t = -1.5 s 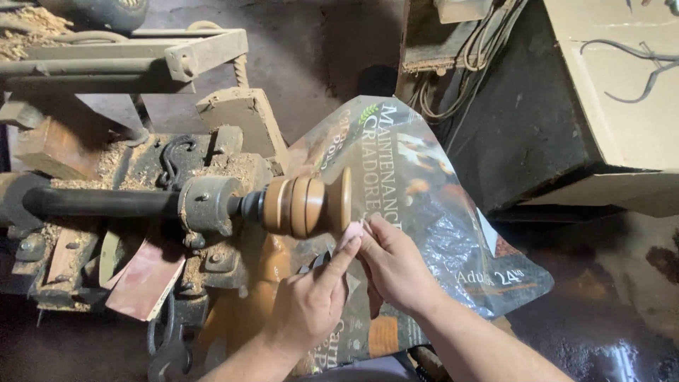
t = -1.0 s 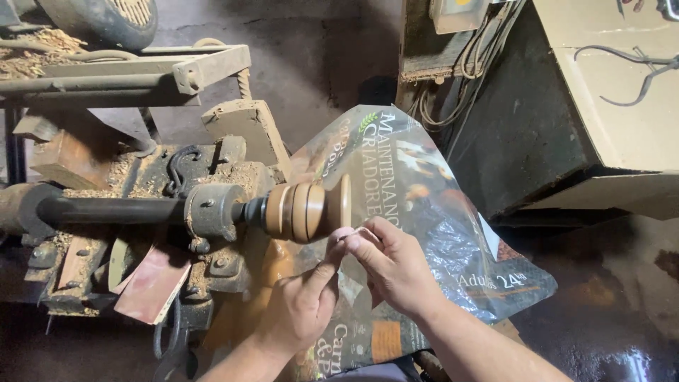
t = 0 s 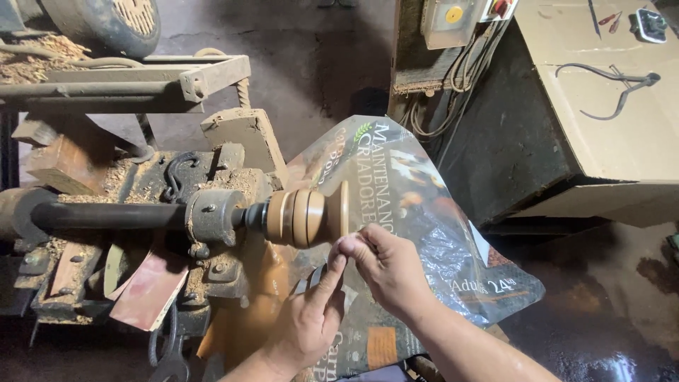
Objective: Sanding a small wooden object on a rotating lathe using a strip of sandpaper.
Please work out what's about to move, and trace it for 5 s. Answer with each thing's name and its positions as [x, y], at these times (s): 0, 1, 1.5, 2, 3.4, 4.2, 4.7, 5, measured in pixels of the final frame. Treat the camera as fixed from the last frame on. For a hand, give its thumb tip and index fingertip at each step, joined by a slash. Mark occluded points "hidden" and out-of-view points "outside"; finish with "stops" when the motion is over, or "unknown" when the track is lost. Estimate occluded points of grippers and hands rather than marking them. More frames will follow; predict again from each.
reddish-brown sandpaper strip: [346, 245] [363, 304] [362, 304] [365, 305] [357, 324] [356, 326] [355, 321] [353, 318]
left hand: [341, 300]/[338, 257] [376, 328]/[358, 275] [374, 330]/[355, 273] [378, 326]/[359, 273] [362, 354]/[342, 301] [358, 370]/[339, 320] [360, 362]/[337, 314] [361, 358]/[337, 311]
right hand: [346, 242]/[356, 254] [358, 248]/[350, 241] [356, 245]/[348, 244] [355, 245]/[351, 249] [359, 252]/[350, 251] [362, 256]/[355, 254] stops

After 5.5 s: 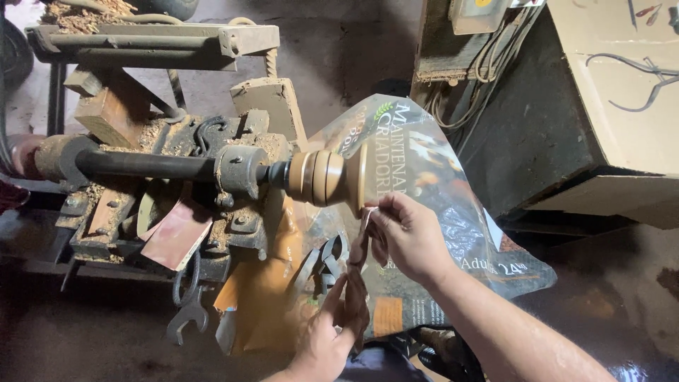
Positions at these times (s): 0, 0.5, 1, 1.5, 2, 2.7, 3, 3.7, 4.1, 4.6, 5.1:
reddish-brown sandpaper strip: [355, 274] [348, 266] [346, 289] [366, 263] [364, 262] [364, 263] [365, 262] [369, 260] [369, 260] [371, 266] [366, 267]
left hand: [362, 313]/[343, 273] [354, 296]/[339, 258] [349, 300]/[357, 286] [363, 279]/[376, 302] [380, 276]/[383, 286] [381, 284]/[375, 294] [383, 281]/[380, 292] [386, 284]/[383, 294] [389, 285]/[384, 302] [386, 297]/[387, 300] [383, 306]/[383, 301]
right hand: [371, 215]/[366, 216] [373, 221]/[367, 217] [341, 298]/[346, 286] [377, 242]/[364, 237] [365, 218]/[361, 214] [367, 226]/[365, 218] [361, 225]/[360, 208] [366, 216]/[354, 210] [364, 214]/[351, 214] [365, 219]/[352, 215] [368, 225]/[354, 222]

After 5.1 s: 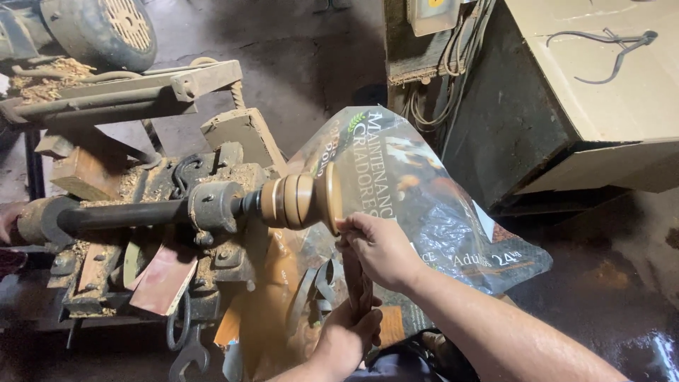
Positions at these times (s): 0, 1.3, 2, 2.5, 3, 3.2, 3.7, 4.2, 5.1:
reddish-brown sandpaper strip: [355, 277] [348, 279] [334, 272] [334, 256] [328, 262] [319, 252] [326, 249] [335, 248] [330, 246]
left hand: [379, 313]/[379, 307] [368, 324]/[371, 317] [348, 311]/[356, 305] [326, 266]/[345, 259] [325, 273]/[341, 265] [321, 254]/[331, 253] [325, 259]/[334, 241] [329, 257]/[338, 244] [324, 255]/[329, 269]
right hand: [349, 236]/[335, 234] [352, 237]/[336, 227] [338, 237]/[322, 224] [348, 235]/[338, 222] [334, 248]/[331, 243] [325, 252]/[324, 248] [329, 246]/[343, 259] [341, 245]/[345, 238] [331, 253]/[341, 268]

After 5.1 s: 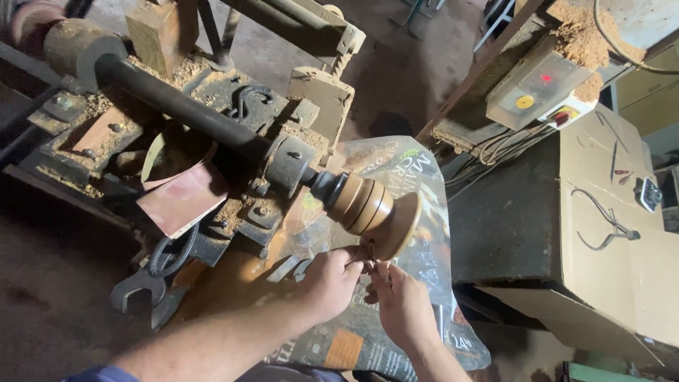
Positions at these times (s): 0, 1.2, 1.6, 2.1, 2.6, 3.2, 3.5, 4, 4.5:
reddish-brown sandpaper strip: [370, 260] [378, 259] [386, 258] [367, 261] [349, 272] [341, 249] [339, 243] [346, 245] [346, 249]
left hand: [358, 264]/[356, 280] [372, 258]/[370, 280] [376, 270]/[387, 282] [359, 256]/[350, 268] [355, 245]/[356, 257] [330, 237]/[337, 248] [329, 234]/[327, 246] [336, 235]/[337, 245] [340, 237]/[336, 249]
right hand: [374, 269]/[371, 287] [380, 260]/[379, 281] [390, 265]/[385, 253] [386, 251]/[375, 252] [359, 281]/[364, 297] [315, 265]/[316, 274] [316, 259]/[318, 267] [322, 258]/[324, 266] [324, 260]/[325, 268]

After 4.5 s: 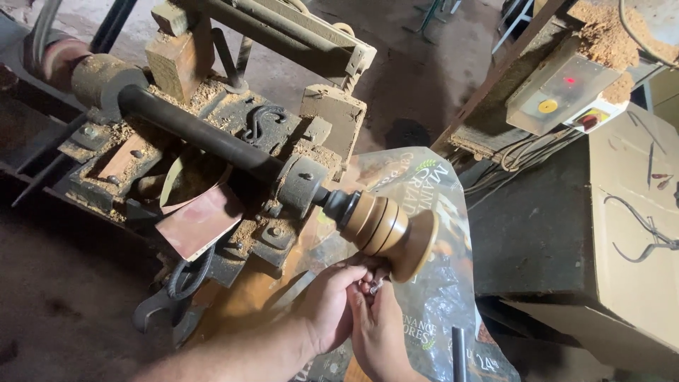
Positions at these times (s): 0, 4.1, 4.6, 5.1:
reddish-brown sandpaper strip: [372, 281] hidden hidden [351, 332]

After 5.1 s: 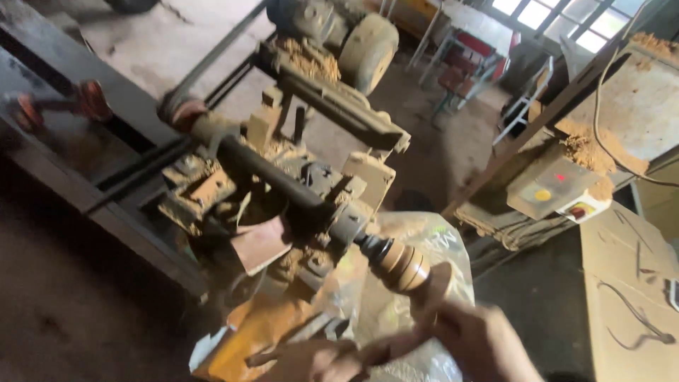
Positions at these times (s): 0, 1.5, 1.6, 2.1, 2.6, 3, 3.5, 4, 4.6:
reddish-brown sandpaper strip: [387, 346] [399, 269] [399, 267] [397, 271] [398, 268] [394, 267] [393, 267] [396, 268] [398, 270]
left hand: [350, 375]/[375, 354] [365, 313]/[384, 283] [365, 312]/[384, 283] [365, 309]/[375, 293] [361, 308]/[378, 281] [359, 306]/[376, 277] [356, 305]/[374, 278] [358, 307]/[377, 279] [366, 317]/[387, 283]

